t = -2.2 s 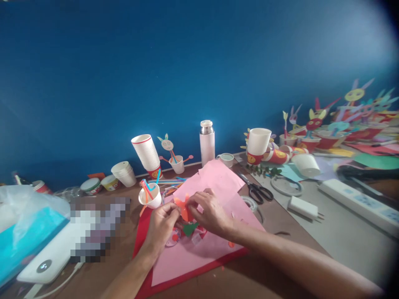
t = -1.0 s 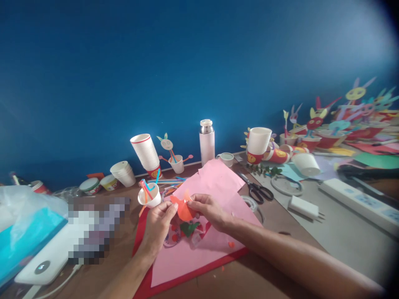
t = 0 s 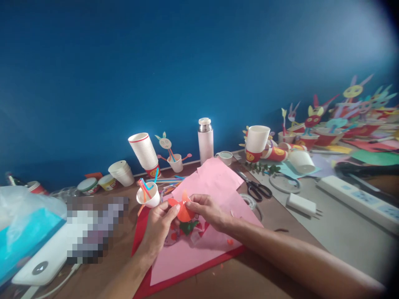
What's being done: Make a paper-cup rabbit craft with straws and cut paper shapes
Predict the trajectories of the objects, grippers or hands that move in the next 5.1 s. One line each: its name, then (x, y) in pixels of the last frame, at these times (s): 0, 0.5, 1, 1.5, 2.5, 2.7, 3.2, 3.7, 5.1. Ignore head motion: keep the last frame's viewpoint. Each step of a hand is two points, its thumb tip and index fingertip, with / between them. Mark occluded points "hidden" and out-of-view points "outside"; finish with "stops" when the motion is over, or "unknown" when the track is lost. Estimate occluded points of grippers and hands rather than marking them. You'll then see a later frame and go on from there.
round orange paper cutout: (184, 213) (182, 207) (183, 208) (183, 209) (186, 211) (186, 210) (184, 203) (182, 207) (185, 215)
orange paper rabbit ears: (178, 201) (177, 202) (180, 205) (181, 209) (182, 209) (182, 209) (175, 199) (174, 209) (179, 204)
left hand: (181, 206)/(182, 211) (179, 207)/(180, 207) (181, 211)/(186, 205) (184, 213)/(191, 207) (185, 212)/(189, 204) (187, 211)/(188, 203) (181, 206)/(179, 197) (177, 202)/(180, 206) (184, 209)/(183, 215)
right hand: (188, 204)/(190, 211) (190, 200)/(190, 206) (186, 204)/(188, 210) (191, 207)/(189, 211) (193, 208)/(192, 213) (193, 208)/(191, 212) (190, 203)/(190, 195) (189, 199)/(188, 203) (189, 208)/(188, 211)

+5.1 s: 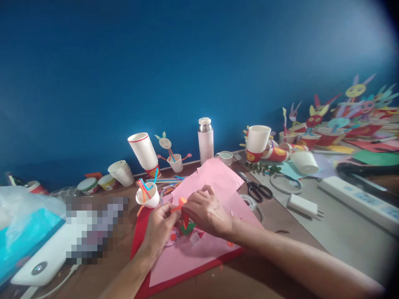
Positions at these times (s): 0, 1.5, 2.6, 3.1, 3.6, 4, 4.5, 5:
left hand: (183, 210)/(182, 216) (182, 210)/(183, 216) (186, 214)/(189, 216) (184, 215)/(186, 220) (186, 216)/(188, 220) (183, 210)/(184, 211) stops

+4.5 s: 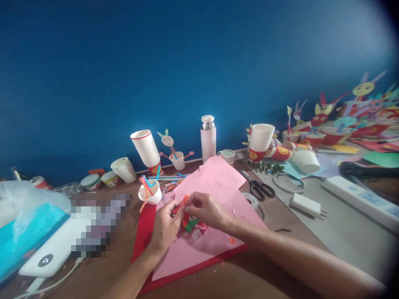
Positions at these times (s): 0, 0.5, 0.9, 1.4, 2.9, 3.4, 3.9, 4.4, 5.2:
round orange paper cutout: (185, 213) (185, 213) (186, 211) (186, 213) (188, 205) (187, 205) (188, 209) (192, 206) (188, 216)
right hand: (189, 209)/(187, 209) (189, 207)/(190, 209) (190, 207)/(189, 209) (193, 209)/(192, 210) (197, 200)/(192, 201) (190, 210)/(189, 213) (191, 202)/(191, 205) (192, 197)/(194, 201) (188, 202)/(190, 205)

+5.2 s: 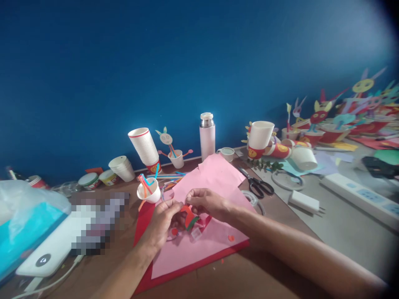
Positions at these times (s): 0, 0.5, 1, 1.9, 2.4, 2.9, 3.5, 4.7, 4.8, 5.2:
round orange paper cutout: (187, 214) (183, 216) (184, 211) (183, 214) (182, 219) (184, 220) (185, 202) (184, 205) stops
left hand: (185, 204)/(185, 211) (182, 204)/(181, 208) (183, 204)/(185, 207) (183, 207)/(183, 209) (183, 209)/(182, 211) (184, 208)/(185, 214) (182, 203)/(181, 198) (179, 201)/(181, 207) (179, 201)/(180, 206) (179, 199)/(181, 202)
right hand: (187, 201)/(188, 203) (191, 194)/(192, 198) (195, 186)/(198, 192) (192, 193)/(192, 198) (198, 187)/(194, 189) (190, 196)/(185, 201) (191, 195)/(192, 197) stops

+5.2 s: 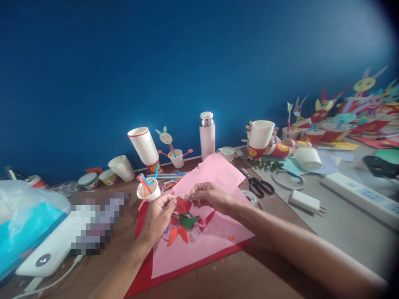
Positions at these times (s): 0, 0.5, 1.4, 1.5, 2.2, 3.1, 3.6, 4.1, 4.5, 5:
round orange paper cutout: (183, 204) (183, 206) (178, 200) (178, 200) (180, 215) (185, 221) stops
left hand: (179, 199)/(181, 202) (183, 201)/(184, 210) (176, 198)/(177, 206) (176, 197)/(177, 206) (180, 208)/(181, 216) (182, 205)/(185, 206) (181, 202)/(179, 196) stops
right hand: (192, 197)/(193, 198) (192, 199)/(194, 203) (203, 191)/(203, 193) (203, 191)/(204, 193) (206, 182)/(207, 184) (195, 202)/(195, 202) (196, 201)/(196, 201) (202, 195)/(200, 195) (201, 182)/(199, 189) (201, 205)/(195, 202)

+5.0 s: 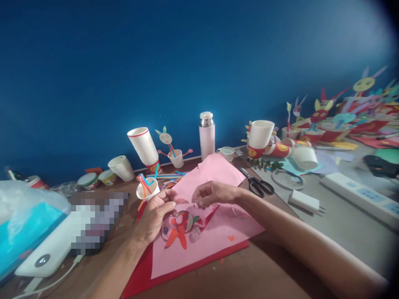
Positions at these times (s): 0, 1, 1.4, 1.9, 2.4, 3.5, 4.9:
left hand: (178, 203)/(178, 194) (173, 199)/(175, 194) (170, 196)/(181, 192) (162, 192)/(187, 197) (179, 202)/(189, 195) (185, 206)/(186, 203) (173, 195)/(173, 191)
right hand: (201, 205)/(194, 202) (199, 184)/(195, 186) (203, 181)/(196, 184) (206, 178)/(203, 184) (195, 196)/(189, 202) (193, 192)/(188, 195) (247, 175)/(251, 174)

